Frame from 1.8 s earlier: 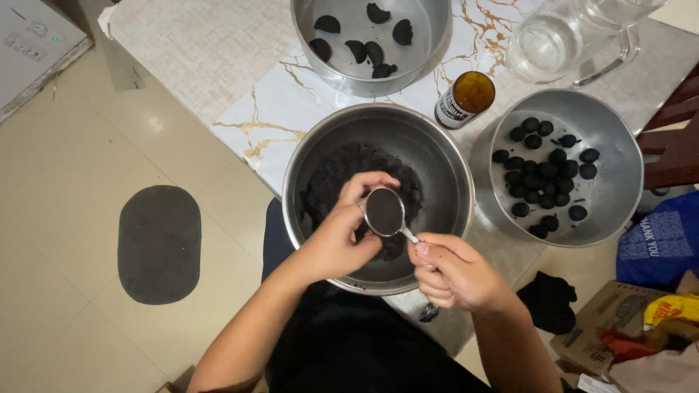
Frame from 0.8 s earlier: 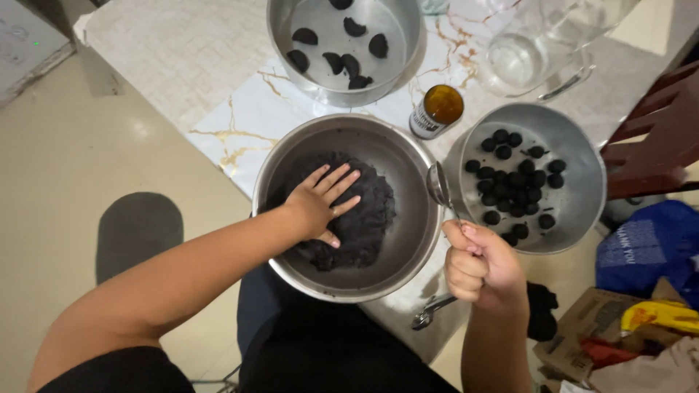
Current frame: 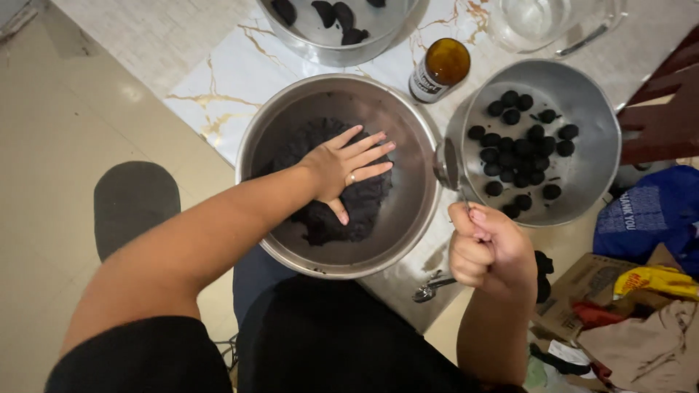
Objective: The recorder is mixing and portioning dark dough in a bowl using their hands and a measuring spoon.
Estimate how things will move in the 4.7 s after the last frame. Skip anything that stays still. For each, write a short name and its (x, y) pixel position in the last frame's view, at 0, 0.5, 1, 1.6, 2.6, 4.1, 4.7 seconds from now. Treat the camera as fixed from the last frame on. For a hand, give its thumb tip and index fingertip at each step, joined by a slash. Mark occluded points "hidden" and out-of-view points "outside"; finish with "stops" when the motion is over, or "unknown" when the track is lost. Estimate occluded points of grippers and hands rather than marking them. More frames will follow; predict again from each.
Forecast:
metal measuring spoon set: (454, 186) (451, 188) (437, 190) (392, 180) (371, 182) (369, 175) (386, 176)
dark half-round dough piece: (448, 163) (445, 161) (435, 164) (395, 155) hidden outside outside
left hand: (339, 224)/(390, 161) (353, 144)/(356, 152) (285, 96)/(341, 119) (333, 165)/(354, 146) (338, 148)/(334, 147) outside (312, 169)/(338, 114)
right hand: (475, 209)/(486, 236) (468, 209)/(479, 234) (452, 209)/(463, 234) (397, 206)/(390, 223) (382, 212)/(379, 226) (385, 205)/(382, 214) (404, 195)/(401, 194)

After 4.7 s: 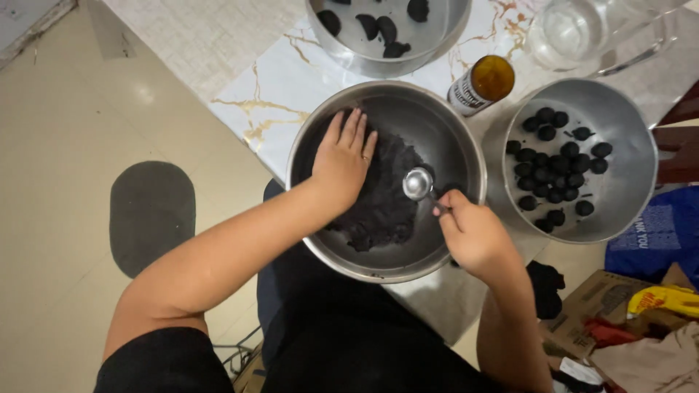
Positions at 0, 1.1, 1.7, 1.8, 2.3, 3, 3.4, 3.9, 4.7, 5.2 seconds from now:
metal measuring spoon set: (426, 191) (428, 183) (424, 185) (406, 204) (354, 212) (393, 200) (404, 203) (397, 209) (431, 192) (416, 186)
large mass of dark dough: (369, 191) (364, 186) (365, 185) (367, 191) (319, 204) (319, 204) (319, 204) (319, 204) (367, 187) (343, 183)
dark half-round dough piece: hidden hidden hidden hidden hidden (373, 194) (402, 187) (408, 182) (417, 174) (400, 166)
left hand: (348, 180)/(378, 126) (335, 170)/(325, 169) (338, 158)/(338, 154) (343, 160)/(342, 161) (279, 150)/(275, 128) (313, 142)/(320, 127) (370, 134)/(408, 169) (405, 134)/(398, 160) (354, 190)/(388, 147) (360, 107)/(438, 115)
right hand: (446, 212)/(440, 209) (451, 204)/(440, 210) (444, 206)/(436, 209) (426, 219)/(425, 217) (370, 219)/(376, 224) (418, 203)/(416, 221) (416, 217)/(416, 225) (401, 220)/(407, 225) (449, 209)/(442, 229) (430, 206)/(425, 224)

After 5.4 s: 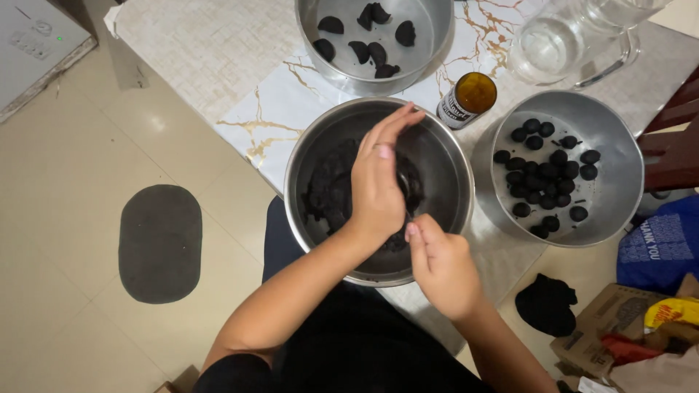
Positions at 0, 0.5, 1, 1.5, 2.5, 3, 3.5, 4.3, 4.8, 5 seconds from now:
metal measuring spoon set: (408, 216) (417, 217) (411, 209) (412, 221) (390, 236) (413, 241) (403, 227) (406, 233) (402, 216) (407, 229)
dark half-round dough piece: (397, 189) (400, 202) (397, 190) (395, 203) (373, 222) (401, 226) (391, 210) (392, 202) (393, 197) (398, 191)
left hand: (372, 139)/(411, 117) (331, 111)/(416, 115) (346, 143)/(404, 115) (358, 150)/(396, 115) (329, 181)/(362, 108) (433, 274)/(418, 133) (349, 149)/(415, 131) (444, 166)/(416, 90) (369, 108)/(427, 105) (445, 172)/(435, 136)
right hand: (409, 228)/(410, 235) (436, 231)/(435, 254) (424, 224)/(422, 248) (434, 234)/(430, 257) (409, 247)/(411, 271) (437, 255)/(439, 276) (416, 244)/(417, 262) (404, 245)/(408, 255) (410, 232)/(409, 247) (406, 237)/(406, 247)

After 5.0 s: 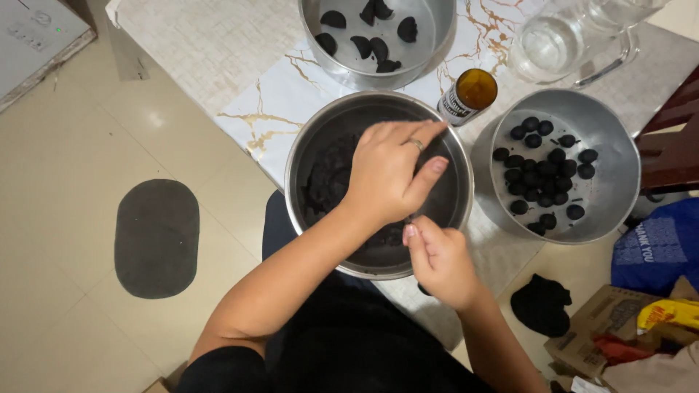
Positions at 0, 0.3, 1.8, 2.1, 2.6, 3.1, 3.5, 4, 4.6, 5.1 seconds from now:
metal measuring spoon set: (410, 219) (411, 196) (405, 226) (403, 219) (402, 215) (432, 208) (441, 200) (424, 219) (414, 209) (401, 239)
dark half-round dough piece: (401, 182) (406, 175) hidden hidden hidden (424, 186) (433, 178) (426, 183) (416, 188) (417, 193)
left hand: (450, 160)/(441, 124) (393, 107)/(434, 111) (434, 137)/(448, 126) (431, 143)/(425, 175) (422, 135)/(416, 164) (365, 80)/(373, 99) (390, 179)/(393, 154) (445, 152)/(447, 124) (432, 136)/(448, 123) (448, 186)/(454, 149)
right hand: (409, 227)/(408, 238) (420, 213)/(417, 230) (403, 233)/(402, 228) (400, 231)/(410, 239) (401, 232)/(410, 242) (439, 229)/(431, 248) (451, 223)/(441, 241) (421, 233)/(418, 254) (413, 232)/(410, 256) (396, 255)/(398, 252)

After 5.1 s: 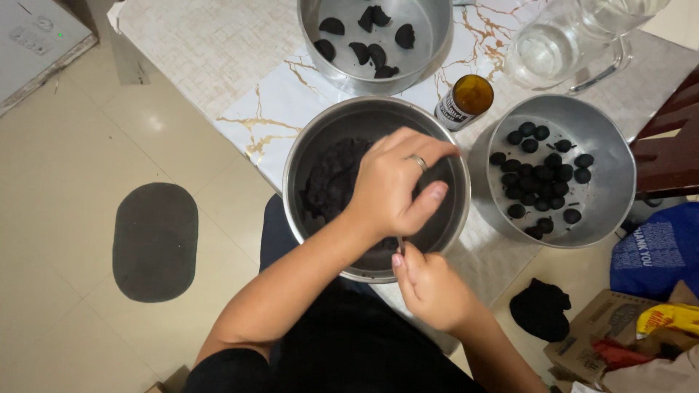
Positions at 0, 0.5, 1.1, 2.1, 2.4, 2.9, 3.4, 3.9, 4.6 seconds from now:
metal measuring spoon set: (400, 243) (426, 226) (420, 216) (420, 230) (442, 201) (493, 194) (483, 197) (407, 211) (421, 196)
large mass of dark dough: (339, 188) (339, 188) (339, 188) (339, 188) (339, 188) (339, 188) (365, 191) (357, 182) (357, 182)
dark half-round dough piece: (416, 199) (417, 204) (412, 195) (406, 213) (434, 180) (488, 172) (478, 174) (449, 175) (411, 176)
left hand: (447, 191)/(453, 155) (390, 113)/(386, 106) (385, 166)/(382, 125) (372, 168)/(369, 159) (404, 134)/(427, 143) (337, 99)/(389, 140) (379, 229)/(377, 186) (435, 140)/(443, 129) (367, 106)/(384, 111)
right hand: (395, 259)/(397, 256) (432, 250)/(428, 271) (422, 238)/(421, 261) (434, 250)/(435, 270) (454, 222)/(445, 241) (502, 217)/(493, 238) (495, 221)/(484, 241) (407, 223)/(415, 231) (427, 219)/(423, 243)

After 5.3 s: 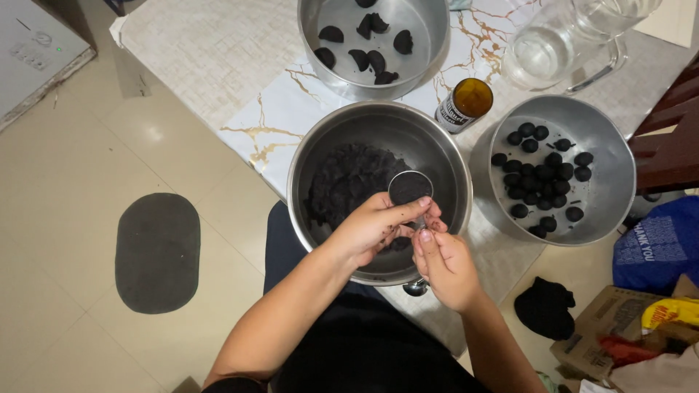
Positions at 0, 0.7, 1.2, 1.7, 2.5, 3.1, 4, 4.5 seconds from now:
metal measuring spoon set: (419, 216) (426, 208) (433, 211) (426, 213) (421, 202) (444, 216) (406, 225) (350, 242)
large mass of dark dough: (352, 190) (352, 190) (352, 190) (352, 190) (352, 190) (373, 203) (365, 196) (365, 196)
dark half-round dough piece: (410, 189) (357, 141) (376, 162) (373, 103) (361, 75) (361, 75) (361, 75) hidden
left hand: (422, 200)/(435, 213) (359, 147)/(364, 155) (362, 175)/(391, 162) (365, 91)/(381, 88) (432, 176)/(428, 138) (377, 199)/(373, 160) (362, 214)/(362, 170) (334, 196)/(330, 171)
right hand: (422, 234)/(420, 259) (434, 233)/(430, 252) (440, 237)/(436, 254) (436, 238)/(435, 256) (430, 229)/(427, 249) (452, 242)/(448, 260) (418, 228)/(428, 233) (358, 251)/(369, 254)

